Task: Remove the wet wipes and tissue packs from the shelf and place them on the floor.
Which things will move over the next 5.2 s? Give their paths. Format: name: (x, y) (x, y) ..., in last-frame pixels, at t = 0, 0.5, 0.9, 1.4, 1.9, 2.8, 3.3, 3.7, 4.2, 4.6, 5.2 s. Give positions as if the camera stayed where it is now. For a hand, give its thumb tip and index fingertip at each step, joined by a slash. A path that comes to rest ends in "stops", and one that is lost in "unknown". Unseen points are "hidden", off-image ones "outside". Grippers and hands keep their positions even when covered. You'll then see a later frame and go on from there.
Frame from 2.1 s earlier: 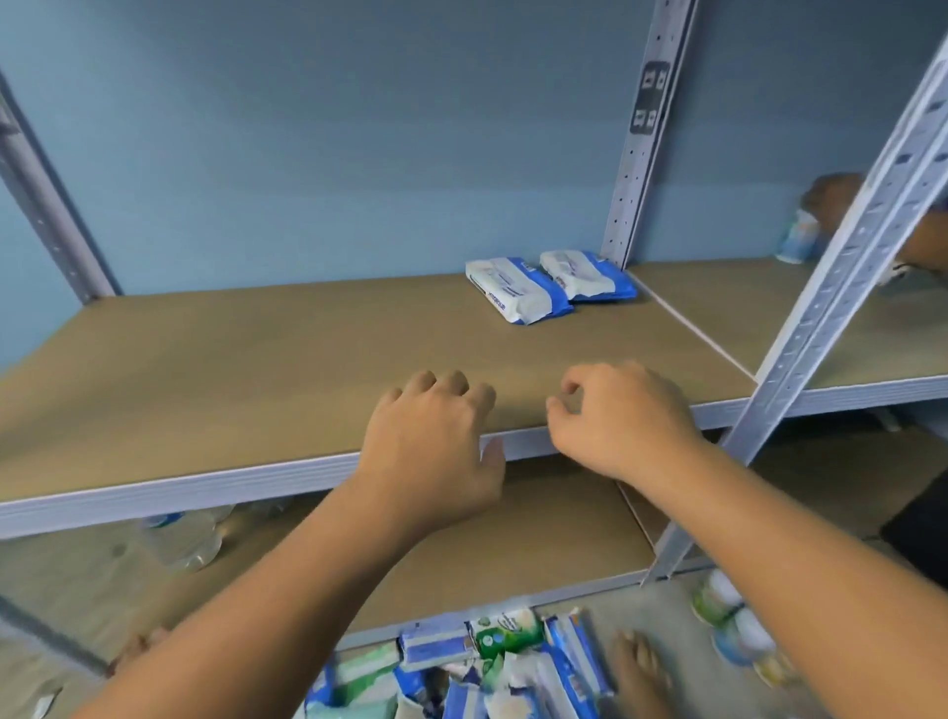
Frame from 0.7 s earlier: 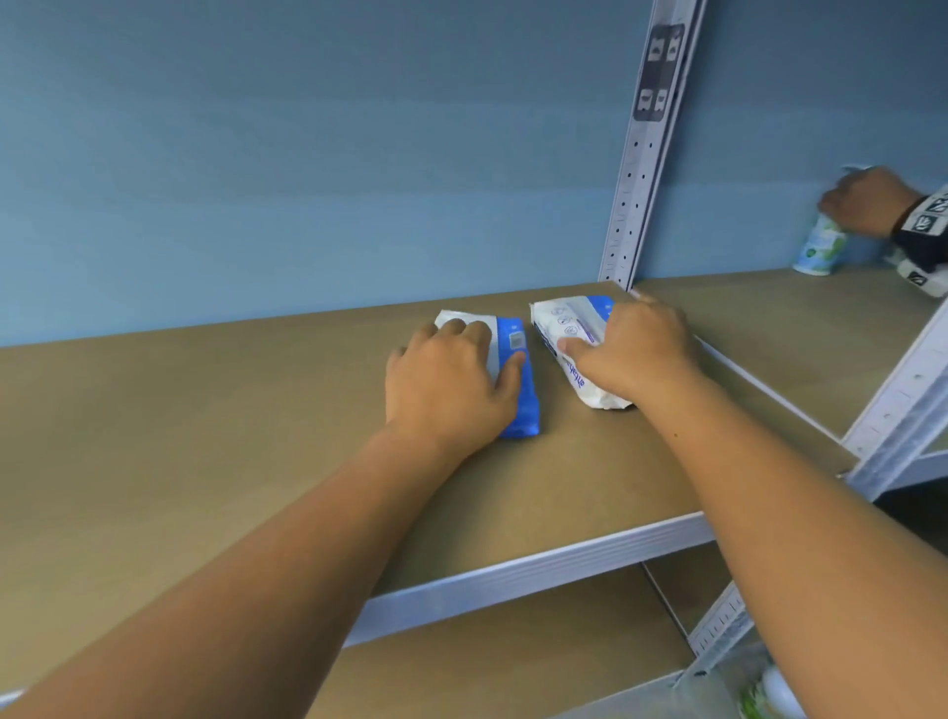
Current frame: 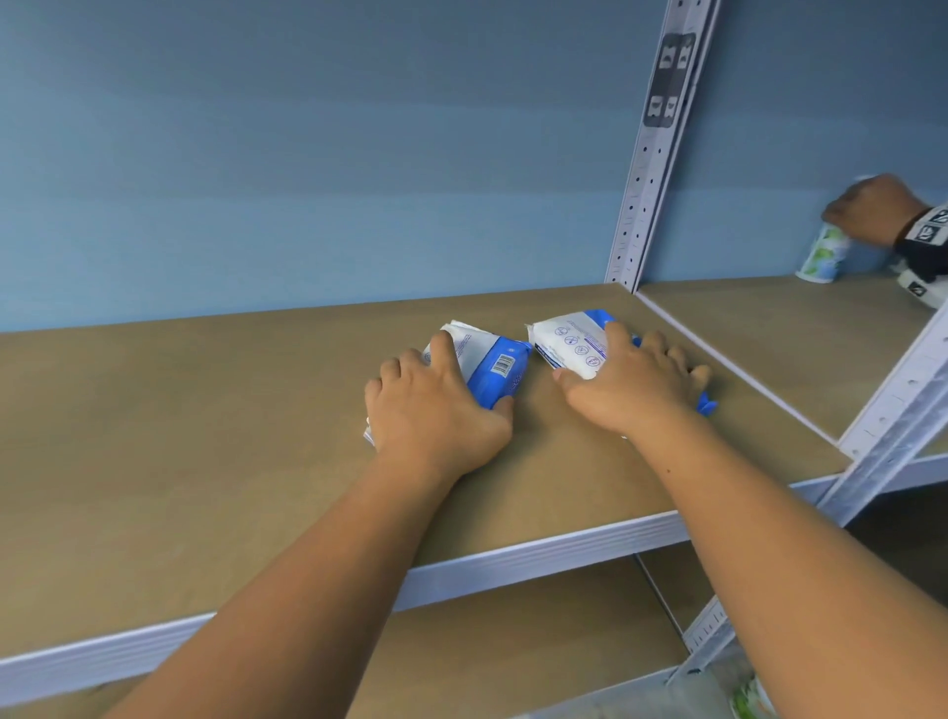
blue Antabax wet wipe pack: (464, 381) (418, 437) outside outside outside outside outside outside outside outside outside
blue Antabax wet wipe pack: (610, 360) (629, 414) outside outside outside outside outside outside outside outside outside
left hand: (508, 391)/(444, 349) (451, 446)/(379, 375) outside outside outside outside outside outside outside outside outside
right hand: (562, 368)/(613, 330) (566, 415)/(620, 355) outside outside outside outside outside outside outside outside outside

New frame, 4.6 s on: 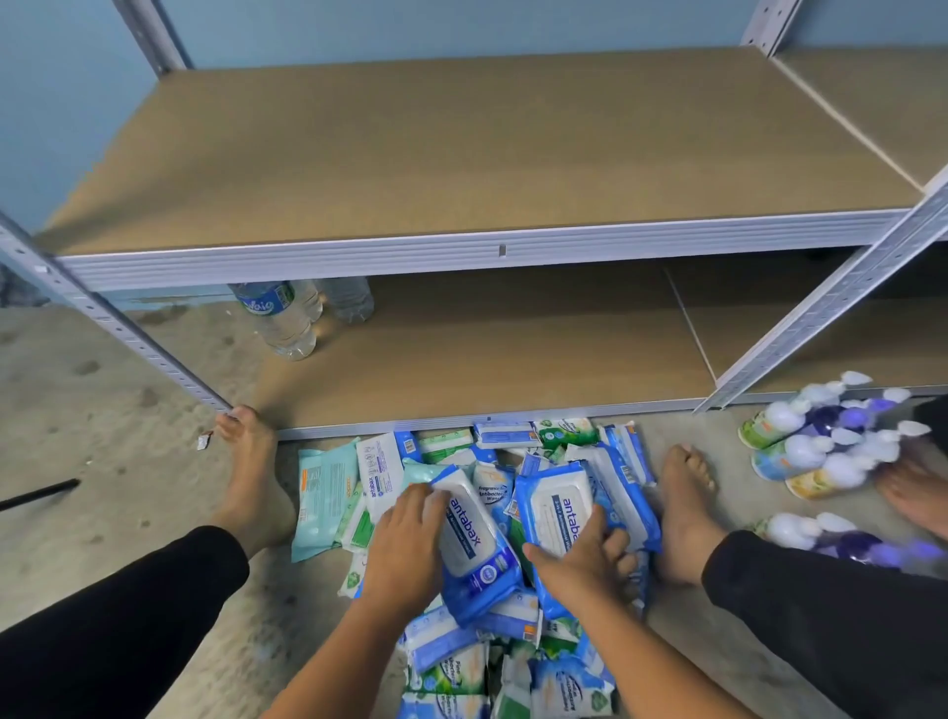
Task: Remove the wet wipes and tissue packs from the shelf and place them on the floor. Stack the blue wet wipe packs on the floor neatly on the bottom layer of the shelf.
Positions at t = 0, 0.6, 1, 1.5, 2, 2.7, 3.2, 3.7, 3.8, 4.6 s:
blue Antabax wet wipe pack: (467, 541) (460, 497) (387, 394) (368, 380) (365, 349) stops
blue Antabax wet wipe pack: (563, 534) (554, 472) (491, 396) (469, 380) (456, 345) (454, 339) stops
left hand: (439, 549)/(443, 493) (422, 518)/(449, 457) (370, 415)/(375, 370) (383, 403)/(382, 386) (386, 370)/(380, 349) (387, 365)/(380, 344) (357, 410)/(361, 379) (314, 542)/(308, 514) (315, 551)/(303, 522) (347, 490)/(300, 487)
right hand: (524, 544)/(601, 506) (528, 514)/(572, 456) (491, 430)/(490, 380) (464, 408)/(451, 370) (448, 364)/(435, 334) (445, 361)/(432, 329) (456, 416)/(451, 370) (448, 515)/(468, 479) (435, 524)/(472, 481) (379, 518)/(461, 466)

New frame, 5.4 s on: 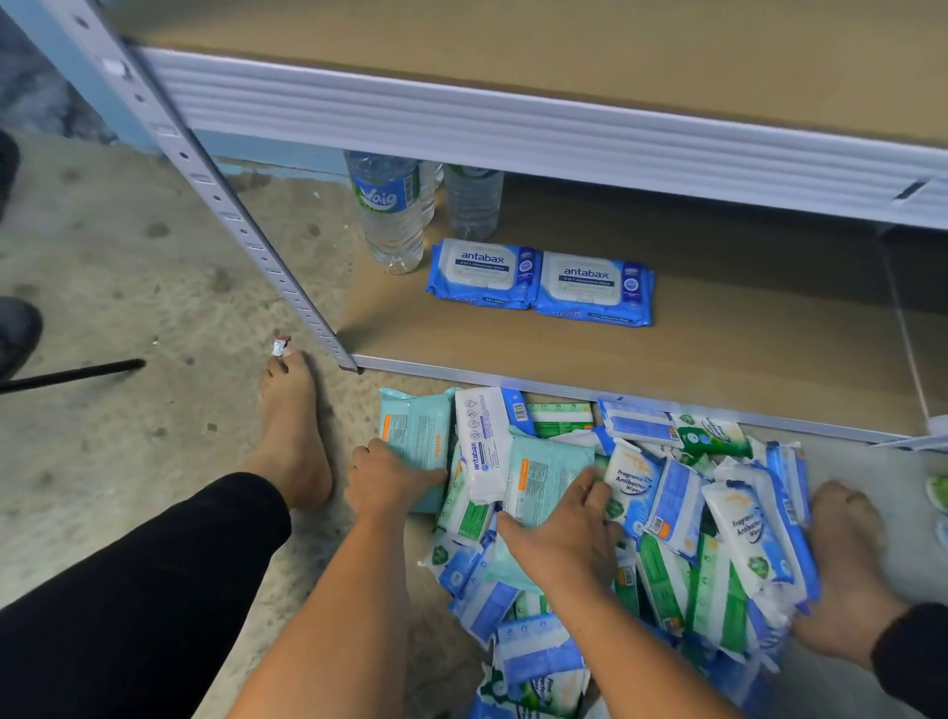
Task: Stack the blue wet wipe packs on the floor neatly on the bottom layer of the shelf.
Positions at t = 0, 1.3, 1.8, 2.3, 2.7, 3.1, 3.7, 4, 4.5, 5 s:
teal wet wipe pack: (415, 445) (640, 587) (639, 576) (618, 533) (621, 529) (640, 509) (746, 376) (742, 356) (743, 333) (760, 306)
teal wet wipe pack: (539, 504) (767, 593) (715, 583) (705, 590) (698, 597) (726, 573) (834, 409) (827, 381) (847, 367) (856, 337)
left hand: (449, 469)/(385, 450) (600, 589)/(642, 578) (618, 602)/(616, 561) (589, 573)/(565, 493) (646, 578)/(561, 490) (663, 569)/(577, 478) (726, 399)/(722, 339) (707, 392)/(729, 336) (732, 363)/(745, 328) (757, 336)/(766, 300)
right hand: (495, 505)/(597, 459) (845, 662)/(772, 599) (753, 625)/(760, 586) (745, 619)/(760, 642) (760, 668)/(690, 538) (810, 634)/(762, 538) (844, 448)/(868, 395) (831, 418)/(843, 352) (817, 389)/(829, 356) (823, 356)/(837, 321)

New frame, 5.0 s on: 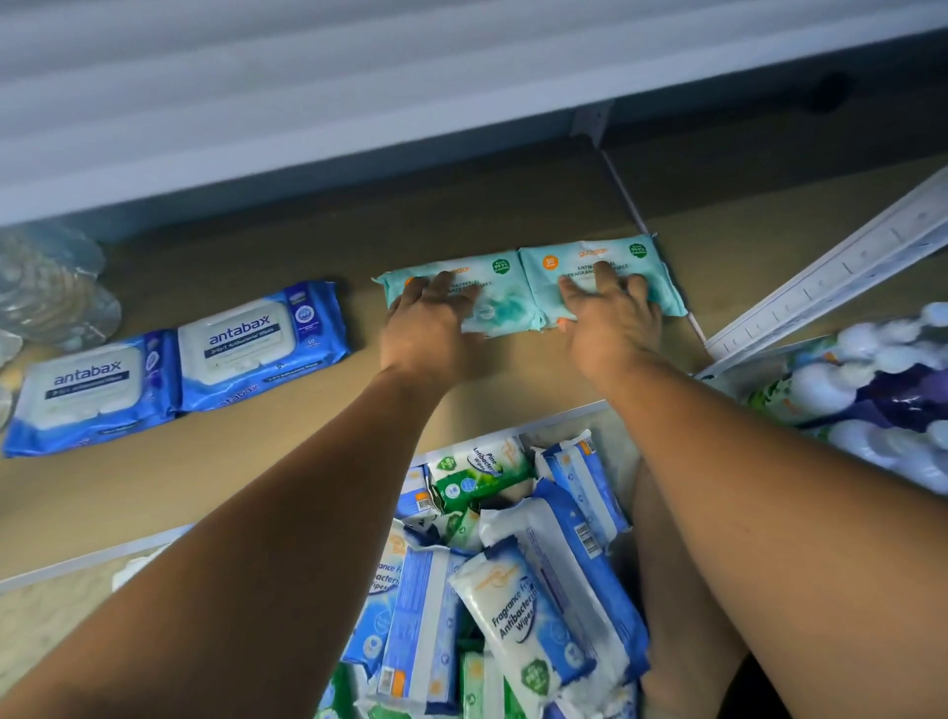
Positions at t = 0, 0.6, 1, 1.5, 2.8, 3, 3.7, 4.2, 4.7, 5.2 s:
teal wet wipe pack: (456, 298) (454, 295) (452, 295) (438, 301) (435, 313) stops
blue Antabax wet wipe pack: (136, 569) (136, 569) (136, 569) (136, 569) (136, 569) (136, 569) (186, 623) (193, 618) (181, 640) outside
blue Antabax wet wipe pack: (581, 581) (581, 581) (581, 581) (581, 581) (581, 581) (581, 581) (555, 592) (504, 593) (383, 658) outside
small white and blue wipe packet: (520, 621) (520, 621) (520, 621) (520, 621) (516, 636) (509, 647) (488, 601) (488, 601) hidden hidden
left hand: (479, 331)/(474, 281) (475, 328)/(468, 281) (466, 334)/(446, 280) (363, 368)/(333, 326) outside outside (265, 648)/(205, 634) (237, 675)/(140, 686) outside/(80, 704) outside
right hand: (567, 321)/(566, 273) (542, 335)/(548, 275) (526, 333)/(538, 258) (470, 326)/(456, 278) outside/(526, 693) outside/(540, 678) (509, 649)/(573, 560) (458, 633)/(536, 554) (356, 695)/(412, 632) outside

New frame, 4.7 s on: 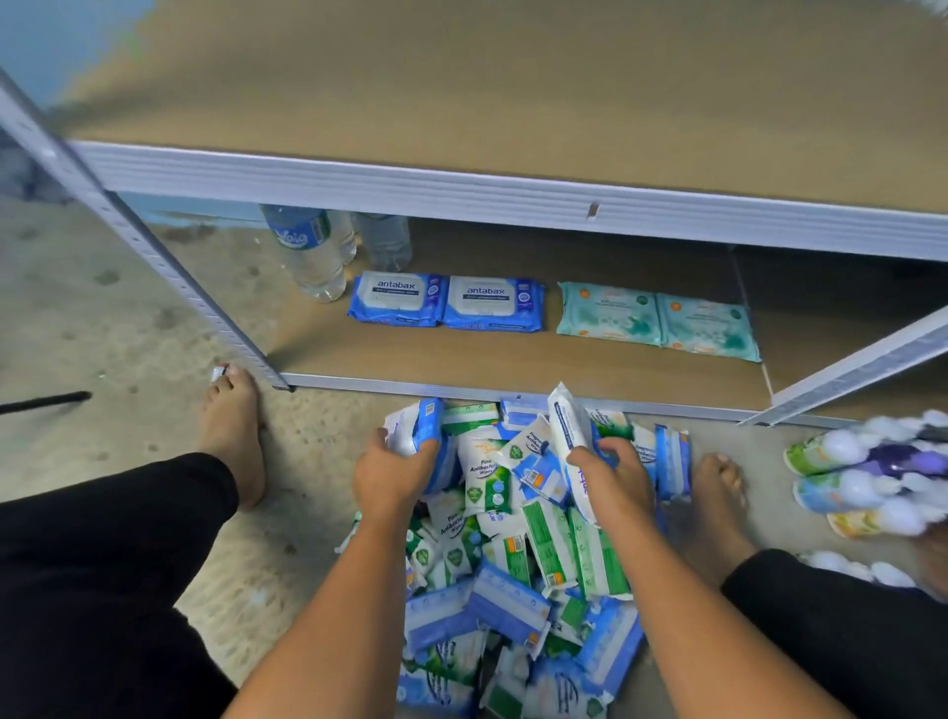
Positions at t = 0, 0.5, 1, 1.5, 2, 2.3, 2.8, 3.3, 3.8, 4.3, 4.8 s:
blue Antabax wet wipe pack: (415, 442) (443, 474) (459, 522) (438, 493) (470, 524) (476, 529) (469, 528) (460, 504) (400, 346) (400, 278) (397, 285)
blue Antabax wet wipe pack: (578, 449) (572, 522) (578, 544) (579, 528) (587, 534) (589, 524) (592, 521) (596, 518) (547, 377) (513, 297) (492, 291)
left hand: (429, 442)/(394, 437) (397, 483)/(418, 503) (417, 490)/(431, 542) (436, 525)/(436, 501) (477, 537)/(461, 566) (431, 556)/(471, 473) (453, 554)/(466, 468) (447, 537)/(442, 448) (397, 376)/(394, 306) (398, 297)/(402, 260) (385, 299)/(399, 271)
right hand: (571, 452)/(590, 447) (592, 510)/(562, 520) (591, 535)/(586, 542) (610, 509)/(607, 503) (585, 529)/(619, 508) (548, 540)/(620, 505) (556, 559)/(622, 502) (582, 565)/(619, 488) (544, 420)/(555, 359) (507, 317)/(518, 275) (500, 308)/(482, 272)

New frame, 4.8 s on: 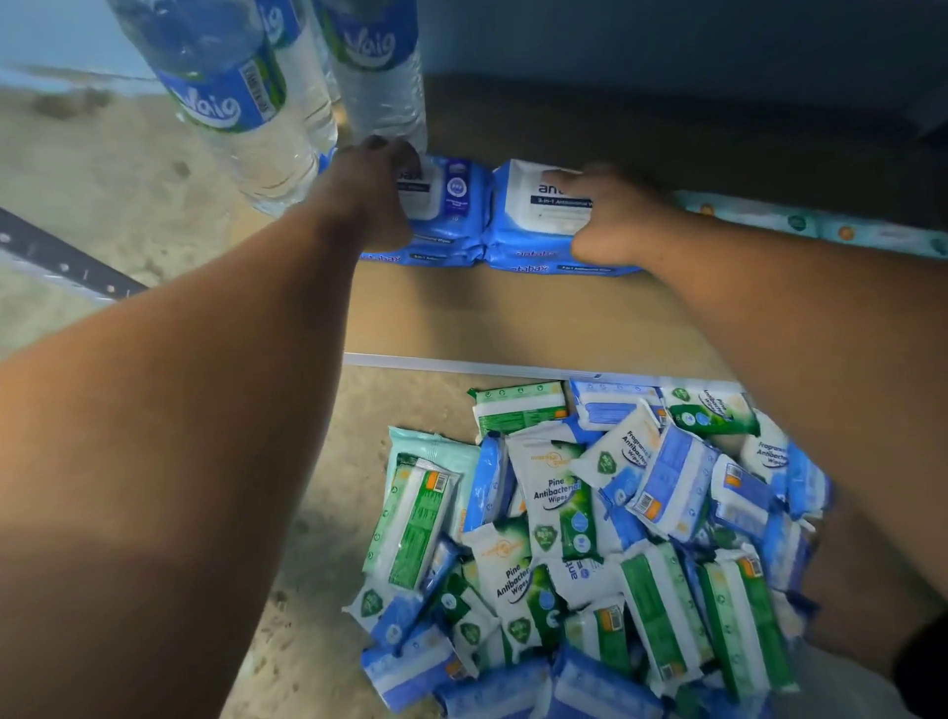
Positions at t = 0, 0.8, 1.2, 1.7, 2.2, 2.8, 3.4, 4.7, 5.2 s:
teal wet wipe pack: (430, 480) (430, 480) (430, 480) (430, 480) (424, 493) (424, 509) (494, 540) (530, 562) (610, 536)
blue Antabax wet wipe pack: (496, 489) (496, 489) (496, 489) (496, 489) (559, 548) (579, 538) (718, 568) (717, 584) (845, 536)
left hand: (392, 222)/(411, 171) (423, 353)/(390, 280) (416, 569)/(411, 514) (392, 534)/(371, 504) (364, 499)/(382, 514) (418, 549)/(400, 519) (463, 595)/(472, 530) (533, 642)/(485, 496) (604, 629)/(566, 467)
right hand: (584, 239)/(551, 174) (632, 407)/(653, 297) (642, 608)/(626, 556) (591, 579)/(649, 513) (552, 587)/(648, 508) (582, 593)/(644, 515) (813, 602)/(735, 618) (700, 655)/(773, 565) (897, 640)/(901, 500)

